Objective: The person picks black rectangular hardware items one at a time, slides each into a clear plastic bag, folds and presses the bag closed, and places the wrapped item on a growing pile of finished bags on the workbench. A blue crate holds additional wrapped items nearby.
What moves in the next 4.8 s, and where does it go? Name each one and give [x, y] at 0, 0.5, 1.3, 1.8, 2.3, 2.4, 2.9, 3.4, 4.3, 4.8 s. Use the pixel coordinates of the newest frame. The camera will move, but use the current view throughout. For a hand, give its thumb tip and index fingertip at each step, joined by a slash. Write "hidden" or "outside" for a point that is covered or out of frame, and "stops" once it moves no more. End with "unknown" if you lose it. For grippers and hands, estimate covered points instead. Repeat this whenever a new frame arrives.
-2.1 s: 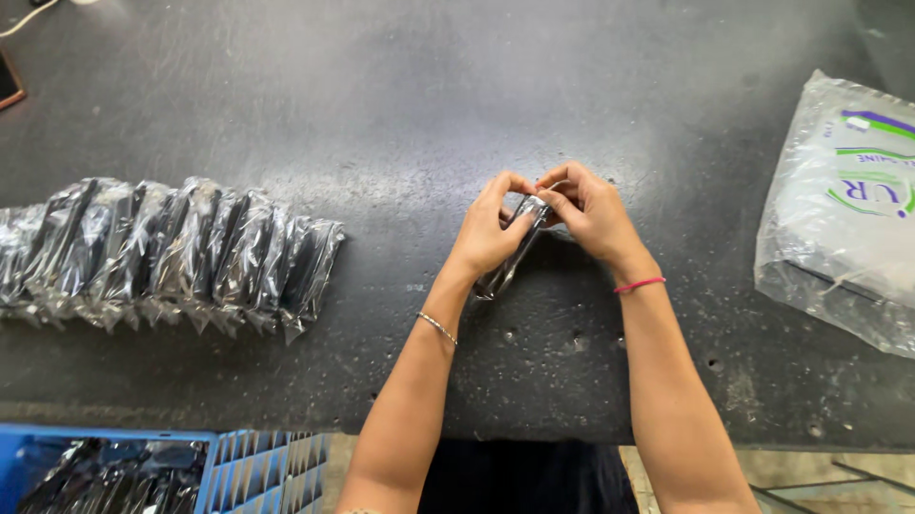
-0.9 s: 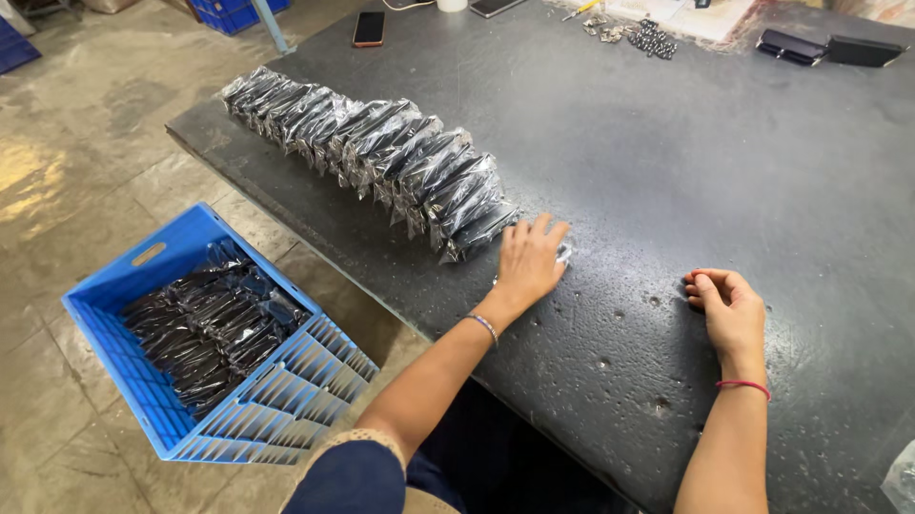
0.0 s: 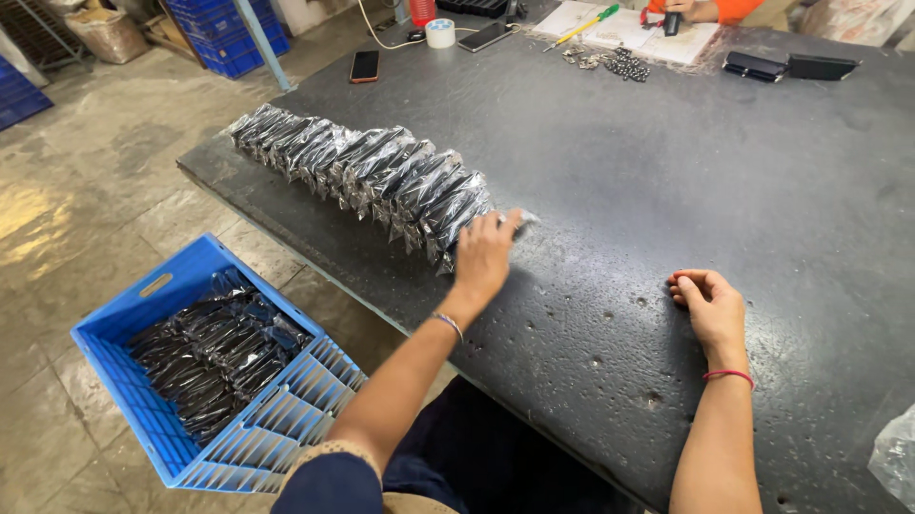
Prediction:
black hardware item wrapped in clear plastic: [495, 236] [480, 232] stops
left hand: [510, 239]/[517, 207] [493, 223]/[498, 200] [485, 213]/[483, 189] [561, 236]/[557, 191] [676, 270]/[678, 249] [675, 271]/[678, 257] [654, 258]/[663, 252] [649, 265]/[656, 260] [648, 264]/[657, 260] [654, 263]/[663, 258]
right hand: [679, 269]/[672, 265] [678, 267]/[670, 262] [678, 269]/[673, 266] [684, 266]/[680, 265] [676, 268]/[672, 262] [675, 269]/[671, 262] [674, 273]/[670, 268] [666, 272]/[664, 266] [901, 511]/outside outside

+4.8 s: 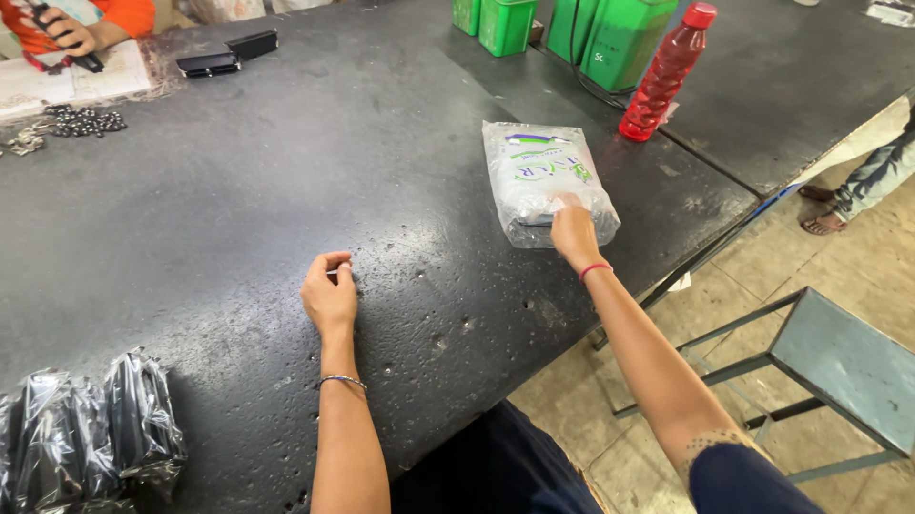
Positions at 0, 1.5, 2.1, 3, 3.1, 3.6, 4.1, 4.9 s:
small clear plastic bag: hidden [548, 258] [400, 314] [436, 305] [437, 313] [423, 312] [390, 298] [390, 299]
left hand: [344, 252]/[345, 243] [351, 256]/[351, 248] [393, 262]/[394, 243] [404, 268]/[400, 265] [405, 274]/[400, 274] [385, 276]/[376, 273] [334, 249]/[332, 248] [325, 248]/[328, 253]
right hand: [552, 198]/[544, 184] [518, 274]/[520, 269] [391, 225]/[386, 222] [394, 202]/[381, 214] [380, 224]/[368, 237] [381, 258]/[373, 252] [384, 251]/[379, 246] [383, 234]/[385, 236]

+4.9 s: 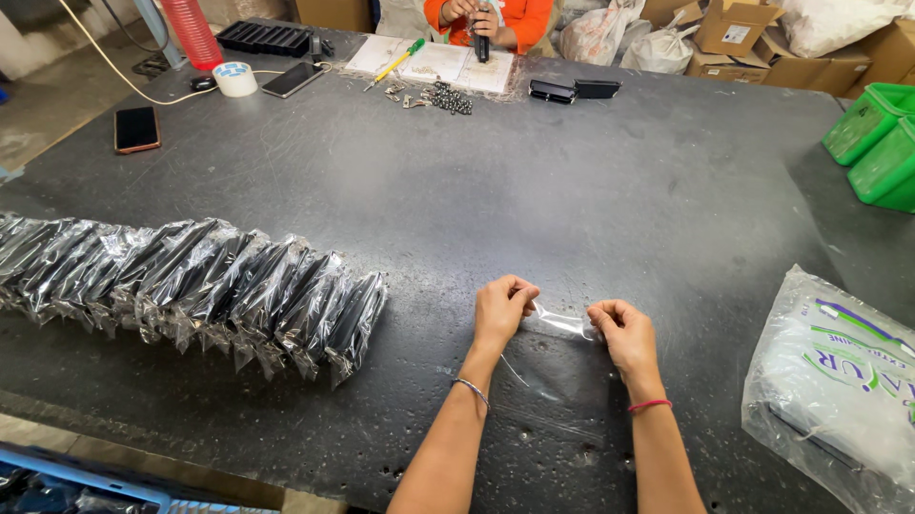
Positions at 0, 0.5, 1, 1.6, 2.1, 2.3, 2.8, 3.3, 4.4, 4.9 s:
small clear plastic bag: [555, 370] [570, 364] [558, 392] [561, 385] [562, 378] [556, 372] [557, 377] [556, 373] [557, 374] [536, 369]
left hand: [532, 287]/[532, 292] [539, 285]/[535, 304] [561, 308]/[558, 309] [553, 300]/[549, 305] [547, 296]/[543, 306] [538, 292]/[536, 295] [566, 320]/[563, 311] [566, 306]/[569, 308] [540, 277]/[547, 296] [520, 263]/[517, 286]
right hand: [590, 309]/[590, 311] [597, 301]/[593, 320] [569, 320]/[570, 316] [580, 310]/[579, 315] [580, 306]/[579, 308] [582, 307]/[583, 310] [581, 304]/[583, 324] [582, 301]/[576, 314] [617, 292]/[606, 301] [586, 310]/[560, 303]

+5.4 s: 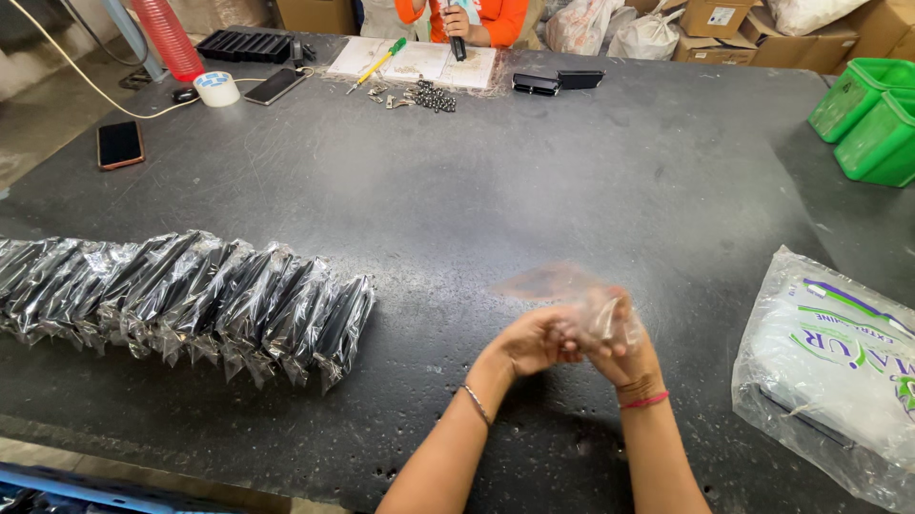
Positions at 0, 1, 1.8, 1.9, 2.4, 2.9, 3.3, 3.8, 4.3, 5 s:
small clear plastic bag: [572, 303] [656, 293] [662, 311] [666, 313] [674, 326] [585, 321] [527, 316] [499, 299] [472, 297] [488, 277]
left hand: [575, 308]/[569, 328] [608, 339]/[599, 359] [617, 357]/[606, 375] [619, 357]/[606, 377] [623, 375]/[612, 396] [556, 293]/[555, 296] [489, 271]/[495, 281] [455, 271]/[452, 270] [510, 281]/[496, 252] [536, 307]/[533, 276]
right hand: [608, 305]/[601, 291] [619, 273]/[636, 266] [609, 277]/[670, 262] [613, 276]/[667, 267] [636, 272]/[674, 282] [533, 310]/[560, 277] [504, 352]/[518, 294] [513, 341]/[521, 299] [507, 352]/[519, 291] [518, 332]/[531, 281]

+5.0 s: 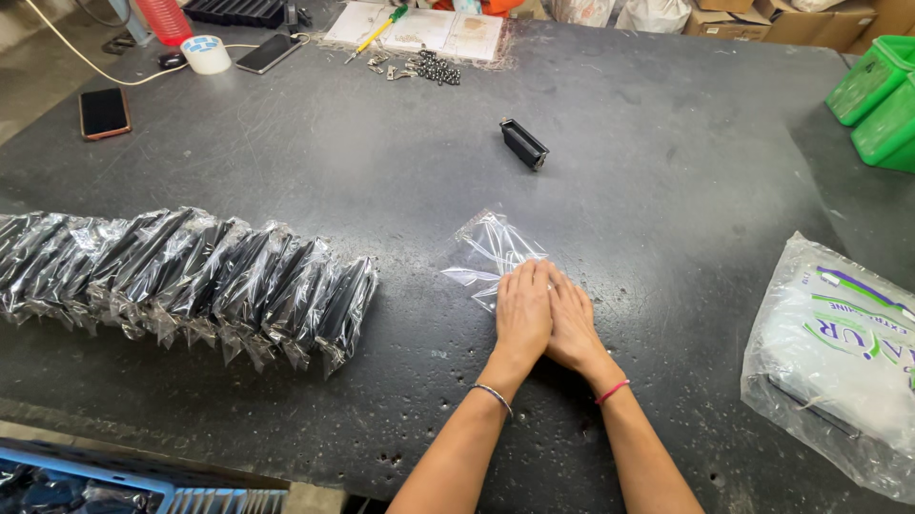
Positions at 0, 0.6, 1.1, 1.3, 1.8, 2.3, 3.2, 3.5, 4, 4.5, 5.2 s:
small clear plastic bag: [495, 260] [464, 262] [478, 264] [480, 259] [490, 260] [495, 258] [505, 271] [508, 278] [502, 271] [506, 271] [505, 262]
black rectangular hardware item: [523, 143] [523, 143] [523, 143] [523, 143] [520, 142] [549, 188] [594, 269] [622, 245] [577, 296] [565, 293] [538, 277]
left hand: [543, 292]/[540, 259] [509, 272]/[504, 250] [505, 278]/[510, 249] [507, 274]/[513, 247] [512, 275]/[519, 250] [519, 277]/[526, 251] [540, 264]/[539, 256] [536, 265]/[535, 258] [531, 262]/[531, 255] [537, 264]/[539, 256] [551, 268]/[553, 260]
right hand: [524, 317]/[539, 265] [515, 321]/[512, 287] [566, 278]/[575, 264] [547, 249]/[571, 221] [506, 164]/[520, 127] [536, 193]/[560, 198] [620, 259]/[616, 274] [659, 252]/[650, 266] [609, 276]/[611, 296] [597, 277]/[595, 295] [557, 292]/[549, 293]

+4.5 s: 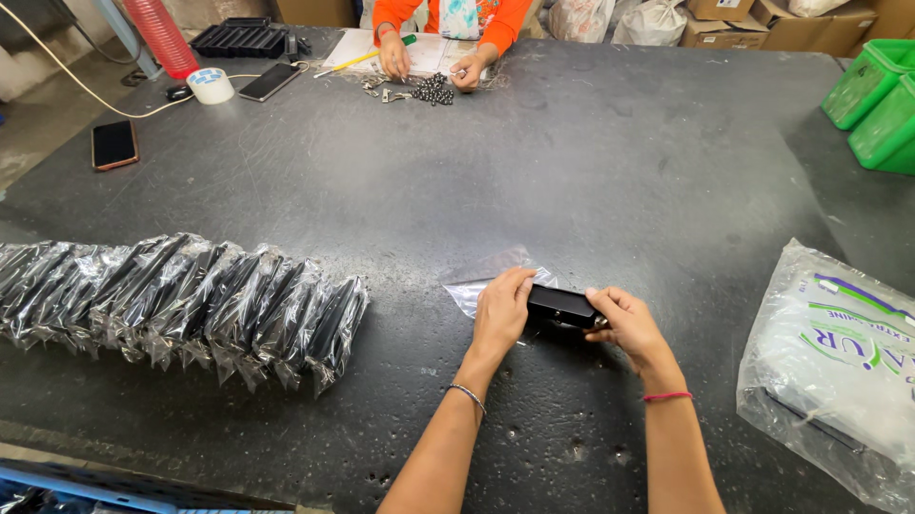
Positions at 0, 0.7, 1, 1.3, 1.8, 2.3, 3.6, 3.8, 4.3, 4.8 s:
small clear plastic bag: [497, 287] [496, 278] [504, 269] [515, 268] [516, 264] [525, 261] [522, 277] [523, 277] [511, 287] [499, 289]
black rectangular hardware item: [560, 307] [532, 292] [537, 280] [534, 276] [532, 274] [556, 265] [524, 272] [524, 271] [512, 285] [520, 299]
left hand: [528, 279]/[530, 271] [542, 283]/[544, 275] [546, 280]/[550, 271] [564, 290]/[571, 279] [558, 288]/[563, 275] [518, 300]/[509, 265] [555, 340]/[555, 329] [556, 342]/[559, 331] [567, 348]/[567, 338] [546, 299]/[540, 293]
right hand: [590, 291]/[589, 309] [550, 307]/[543, 308] [566, 291]/[558, 293] [552, 297]/[543, 290] [556, 293]/[549, 287] [569, 284]/[565, 285] [545, 315]/[537, 294] [549, 316]/[539, 299] [562, 337]/[534, 307] [556, 349]/[539, 318]

